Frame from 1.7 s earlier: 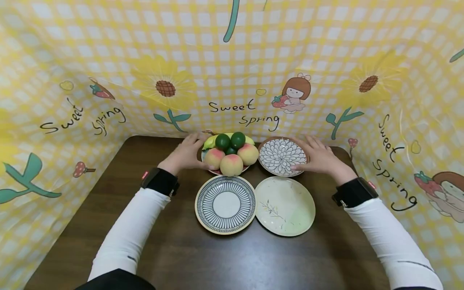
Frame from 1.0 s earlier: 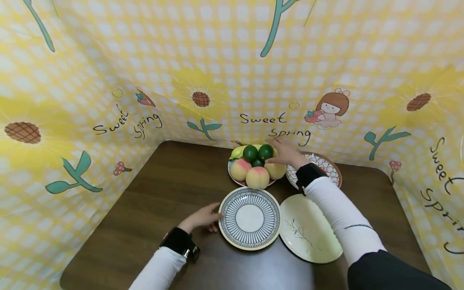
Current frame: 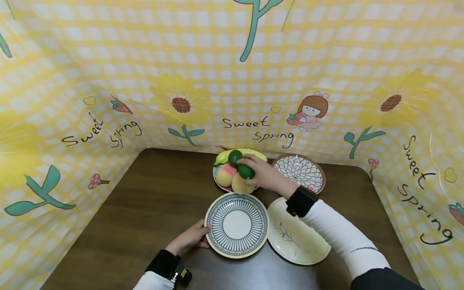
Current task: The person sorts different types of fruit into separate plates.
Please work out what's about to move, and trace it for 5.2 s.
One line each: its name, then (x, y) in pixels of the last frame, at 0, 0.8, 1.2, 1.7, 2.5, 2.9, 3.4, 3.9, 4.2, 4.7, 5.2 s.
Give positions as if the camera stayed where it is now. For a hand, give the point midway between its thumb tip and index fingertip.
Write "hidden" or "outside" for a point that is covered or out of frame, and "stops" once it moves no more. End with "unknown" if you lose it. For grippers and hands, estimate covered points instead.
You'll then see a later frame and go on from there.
dark green avocado: (246, 171) (237, 224) (241, 218) stops
dark green avocado: (235, 157) (235, 157) (235, 157) (235, 157) (236, 151) (240, 168) (233, 225) (227, 240) (227, 240) (230, 239) (230, 239)
right hand: (234, 171) (226, 228) (223, 217) (222, 146) (223, 150) (225, 167) (219, 231) (214, 247) (213, 245) (232, 159) (233, 163)

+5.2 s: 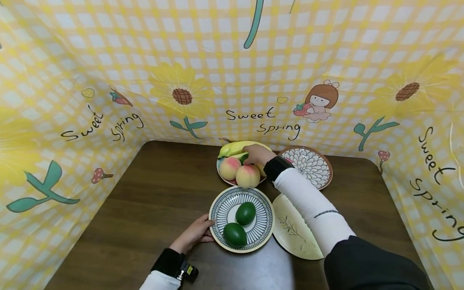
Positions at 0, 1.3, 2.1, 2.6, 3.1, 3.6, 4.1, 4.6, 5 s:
dark green avocado: (246, 159) (245, 148) (267, 191) (260, 208) (262, 207) stops
left hand: (210, 218) (209, 217) (210, 216) (210, 216) (211, 216) (211, 214) (212, 215) (194, 197) (219, 158)
right hand: (236, 156) (234, 148) (254, 190) (247, 206) (255, 197) (331, 210) (329, 223) stops

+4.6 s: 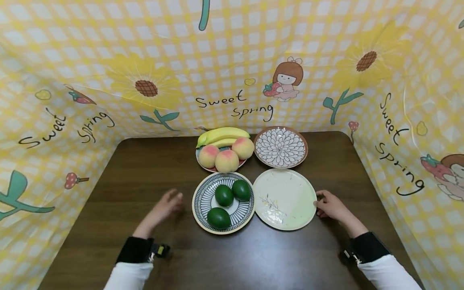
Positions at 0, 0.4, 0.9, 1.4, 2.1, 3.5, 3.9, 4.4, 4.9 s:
peach: (227, 161) (227, 161) (228, 162) (229, 161) (230, 160) (301, 189) (297, 189) stops
left hand: (174, 190) (193, 148) (228, 153) (227, 158) (229, 157) (300, 190) (288, 161) (238, 138) (237, 141)

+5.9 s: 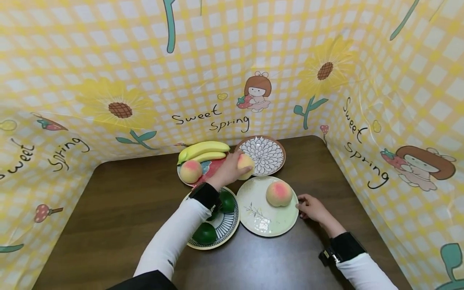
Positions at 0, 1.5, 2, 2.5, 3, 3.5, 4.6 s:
peach: (244, 166) (268, 222) stops
peach: (191, 172) (191, 172) (191, 172) (191, 171) (192, 171) (197, 169) (256, 190)
left hand: (240, 160) (270, 219) (225, 168) (192, 163) (192, 166) (197, 164) (255, 188)

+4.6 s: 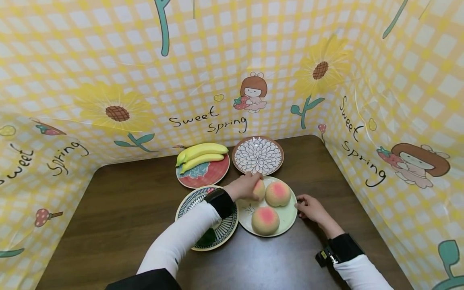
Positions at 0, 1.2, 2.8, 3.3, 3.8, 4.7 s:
yellow banana: (202, 148) (202, 148) (207, 147) (244, 145) (262, 158) (265, 157)
left hand: (253, 189) (195, 144) (202, 147) (238, 148) (255, 161) (252, 149)
right hand: (287, 202) (290, 175) (270, 164) stops

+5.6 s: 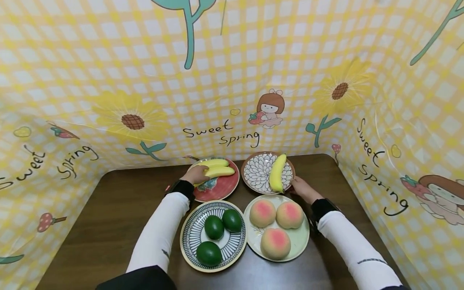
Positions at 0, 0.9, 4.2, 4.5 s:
yellow banana: (213, 172) (219, 169) (268, 171) (268, 171)

